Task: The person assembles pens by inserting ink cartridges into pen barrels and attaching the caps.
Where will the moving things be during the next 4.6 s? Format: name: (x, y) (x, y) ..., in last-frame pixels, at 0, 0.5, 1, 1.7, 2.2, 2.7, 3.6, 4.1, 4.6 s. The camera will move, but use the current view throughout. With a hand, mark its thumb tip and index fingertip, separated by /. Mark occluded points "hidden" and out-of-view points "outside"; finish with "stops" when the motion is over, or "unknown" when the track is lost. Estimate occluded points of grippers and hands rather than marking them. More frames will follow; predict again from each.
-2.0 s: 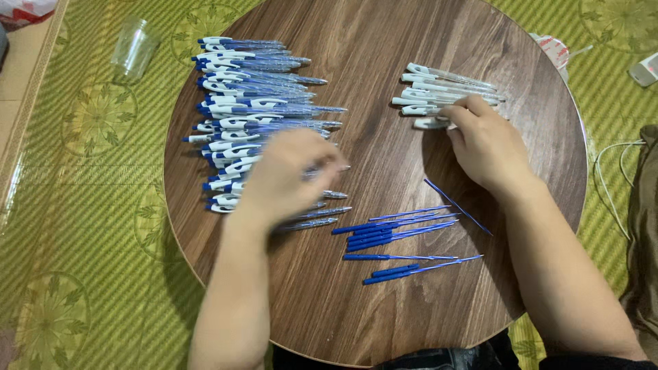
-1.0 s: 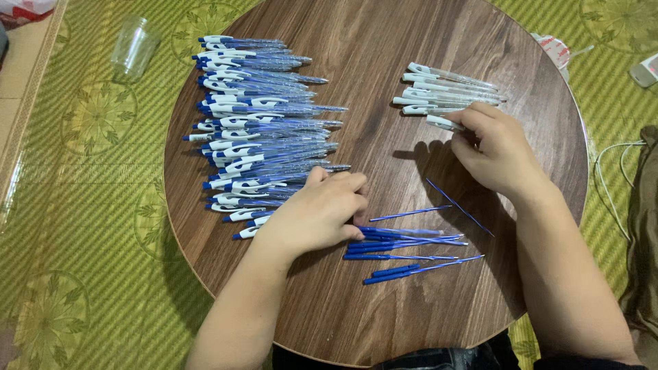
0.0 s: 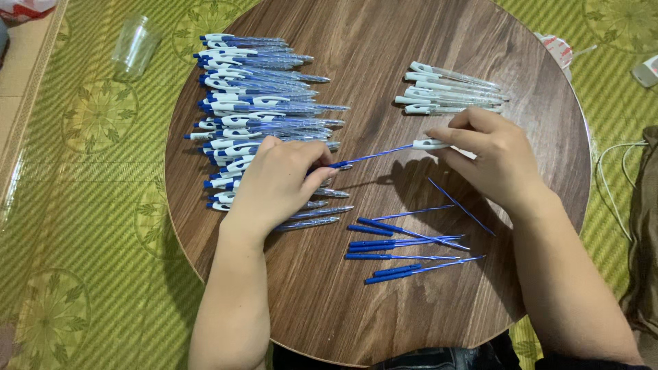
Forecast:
clear pen barrel with white clip: (455, 145) (424, 169) (429, 164) (424, 168) (393, 166) (269, 124) hidden hidden hidden
blue ink cartridge with plunger: (368, 157) (412, 168) (427, 164) (422, 168) (393, 166) (270, 124) hidden hidden hidden
clear pen barrel with white clip: (450, 110) (450, 110) (450, 110) (450, 110) (450, 110) (450, 110) (450, 113) (449, 130) (470, 127)
blue ink cartridge with plunger: (412, 233) (412, 233) (412, 233) (412, 233) (412, 233) (412, 233) (412, 233) (414, 234) (415, 219)
left hand: (334, 173)/(325, 170) (395, 177)/(391, 163) (389, 159)/(392, 149) (384, 155)/(379, 177) (392, 167)/(390, 161) (265, 138)/(266, 124) (360, 243)/(350, 229) (367, 224)/(364, 215) (369, 217)/(361, 211)
right hand: (439, 143)/(430, 132) (406, 173)/(395, 156) (410, 168)/(406, 153) (407, 168)/(409, 162) (406, 165)/(399, 159) (426, 143)/(417, 126) (460, 132)/(457, 119) (461, 141)/(458, 121) (471, 141)/(468, 128)

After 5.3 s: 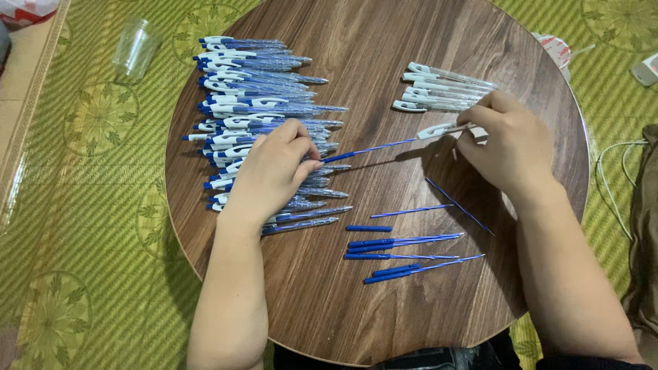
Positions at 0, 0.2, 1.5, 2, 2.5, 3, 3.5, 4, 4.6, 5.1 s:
clear pen barrel with white clip: (460, 126) (453, 131) (374, 144) (248, 110) (256, 114) hidden hidden hidden hidden hidden
blue ink cartridge with plunger: (368, 150) (366, 151) (377, 145) (250, 110) (258, 114) hidden hidden hidden hidden hidden
clear pen barrel with white clip: (447, 100) (447, 100) (447, 100) (447, 100) (447, 100) (441, 126) (432, 147) (442, 137) (467, 111) (439, 132)
blue ink cartridge with plunger: (403, 241) (403, 241) (403, 241) (403, 241) (403, 241) (403, 241) (403, 241) (409, 237) (369, 142) (386, 142)
clear pen barrel with white clip: (439, 107) (439, 107) (439, 107) (439, 107) (439, 107) (434, 130) (425, 153) (425, 147) (426, 140) (426, 140)
left hand: (318, 165)/(312, 163) (319, 164)/(313, 162) (321, 119)/(327, 134) (176, 98)/(186, 117) (187, 107)/(189, 118) (322, 148)/(327, 137) (360, 239)/(356, 224) (368, 242)/(355, 232) (320, 164)/(310, 166) (332, 156)/(333, 152)
right hand: (468, 136)/(463, 125) (458, 142)/(454, 129) (419, 150)/(415, 123) (433, 131)/(432, 117) (453, 124)/(451, 94) (445, 142)/(446, 121) (438, 161)/(439, 139) (437, 146)/(444, 138) (468, 106)/(481, 106) (449, 121)/(449, 121)

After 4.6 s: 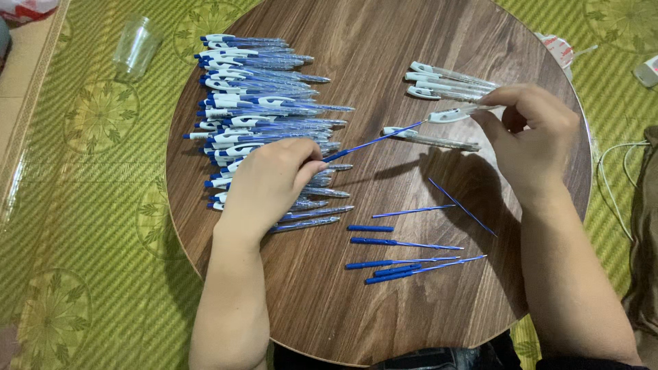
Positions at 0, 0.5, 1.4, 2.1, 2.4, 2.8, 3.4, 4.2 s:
clear pen barrel with white clip: (471, 111) (443, 131) (418, 153) (325, 124) (232, 99) (254, 81) hidden hidden
blue ink cartridge with plunger: (372, 142) (389, 142) (416, 153) (327, 125) (235, 99) (255, 81) hidden hidden
left hand: (323, 163)/(313, 166) (335, 155)/(336, 151) (371, 153)/(366, 145) (270, 103)/(277, 111) (171, 102)/(174, 106) (171, 103)/(180, 101) (293, 127)/(298, 121) (368, 254)/(373, 236)
right hand: (472, 105)/(485, 106) (453, 120)/(453, 120) (417, 155)/(411, 147) (427, 145)/(427, 118) (435, 133)/(436, 117) (437, 134)/(436, 120) (439, 147)/(434, 124) (445, 156)/(444, 137)

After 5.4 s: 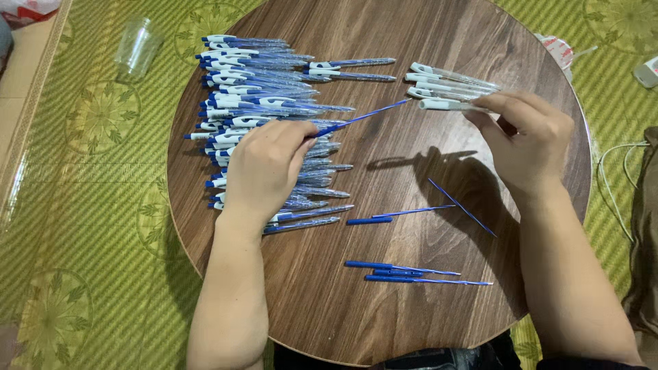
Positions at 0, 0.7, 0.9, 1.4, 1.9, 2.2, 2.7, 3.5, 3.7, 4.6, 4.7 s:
clear pen barrel with white clip: (466, 107) (415, 148) (421, 143) (424, 150) (264, 98) (251, 102) (256, 106) hidden hidden hidden hidden
blue ink cartridge with plunger: (360, 118) (407, 150) (411, 145) (421, 150) (265, 98) (252, 102) (257, 106) hidden hidden hidden hidden
blue plunger cap: (369, 221) (369, 221) (369, 221) (369, 221) (369, 221) (369, 221) (369, 221) (373, 227) (371, 227) (377, 162) (378, 163)
thin blue ink cartridge: (413, 211) (413, 211) (413, 211) (413, 211) (413, 211) (413, 211) (413, 211) (413, 211) (413, 211) (428, 156) (418, 155)
left hand: (310, 139)/(314, 132) (371, 166)/(372, 161) (375, 161)/(368, 141) (377, 153)/(373, 153) (211, 94)/(213, 97) (186, 96)/(186, 102) (192, 95)/(191, 98) (367, 231)/(362, 223) (360, 229)/(356, 227) (365, 173)/(367, 157) (366, 175)/(366, 158)
right hand: (469, 108)/(477, 103) (427, 142)/(419, 148) (427, 136)/(422, 135) (434, 138)/(433, 146) (447, 126)/(448, 108) (441, 131)/(439, 117) (429, 143)/(434, 136) (455, 146)/(456, 141) (428, 201)/(418, 190) (435, 155)/(419, 156) (438, 152)/(418, 153)

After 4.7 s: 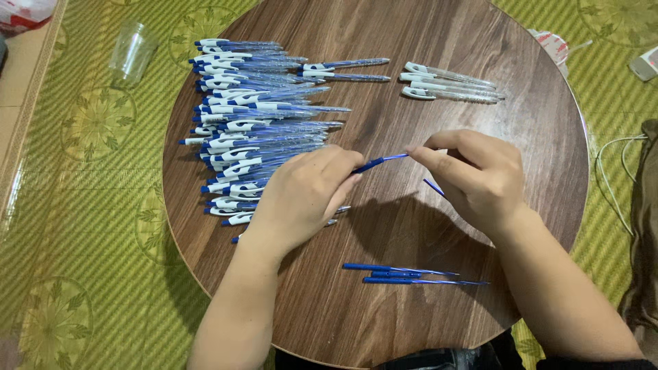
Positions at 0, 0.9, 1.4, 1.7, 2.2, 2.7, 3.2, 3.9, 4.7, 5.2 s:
blue plunger cap: (364, 166) (349, 143) (337, 140) (325, 139) (328, 137) (330, 138) (332, 139) (353, 157) (201, 108) (180, 106)
thin blue ink cartridge: (411, 155) (384, 102) (369, 104) (371, 114) (378, 119) (379, 119) (381, 121) (403, 155) (253, 92) (230, 95)
clear pen barrel with white clip: (449, 96) (449, 96) (445, 101) (453, 129) (475, 96) (471, 97) (468, 97) (404, 155) (250, 93) (228, 96)
left hand: (359, 176)/(360, 159) (345, 154)/(349, 140) (329, 150)/(334, 137) (322, 146)/(325, 134) (319, 142)/(322, 136) (323, 145)/(325, 137) (325, 145)/(326, 140) (363, 164)/(353, 155) (190, 94)/(193, 105) (167, 97)/(174, 100)
right hand: (431, 151)/(412, 152) (454, 112)/(452, 84) (447, 121)/(444, 95) (461, 138)/(456, 128) (502, 84)/(477, 72) (499, 95)/(471, 74) (501, 93)/(468, 77) (414, 145)/(410, 147) (429, 133)/(429, 103) (431, 132)/(429, 106)

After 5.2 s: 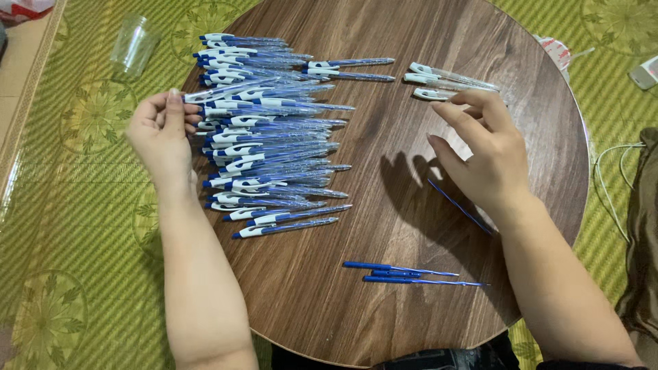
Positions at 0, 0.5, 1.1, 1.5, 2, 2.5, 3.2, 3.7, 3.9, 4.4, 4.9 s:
clear pen barrel with white clip: (449, 84) (449, 84) (465, 128) (460, 135) (466, 122) (492, 102) (440, 133) (420, 160) (418, 155) (421, 156) (418, 164)
blue ink cartridge with plunger: (401, 269) (401, 269) (401, 269) (403, 269) (411, 203) (380, 132) (391, 145) (415, 160) (416, 155) (418, 156) (416, 164)
left hand: (173, 90)/(180, 93) (186, 96)/(188, 87) (404, 204)/(404, 200) (360, 285)/(364, 260) (383, 230)/(365, 221) (330, 158)/(328, 155) (346, 163)/(347, 154) (368, 156)/(367, 160) (372, 143)/(370, 153) (368, 152)/(371, 164) (367, 134)/(360, 194)
right hand: (437, 133)/(436, 107) (475, 112)/(465, 91) (469, 140)/(468, 128) (459, 142)/(455, 131) (465, 128)/(460, 124) (489, 101)/(487, 90) (444, 113)/(440, 120) (413, 158)/(404, 147) (428, 148)/(411, 147) (440, 148)/(420, 151) (435, 152)/(417, 160)

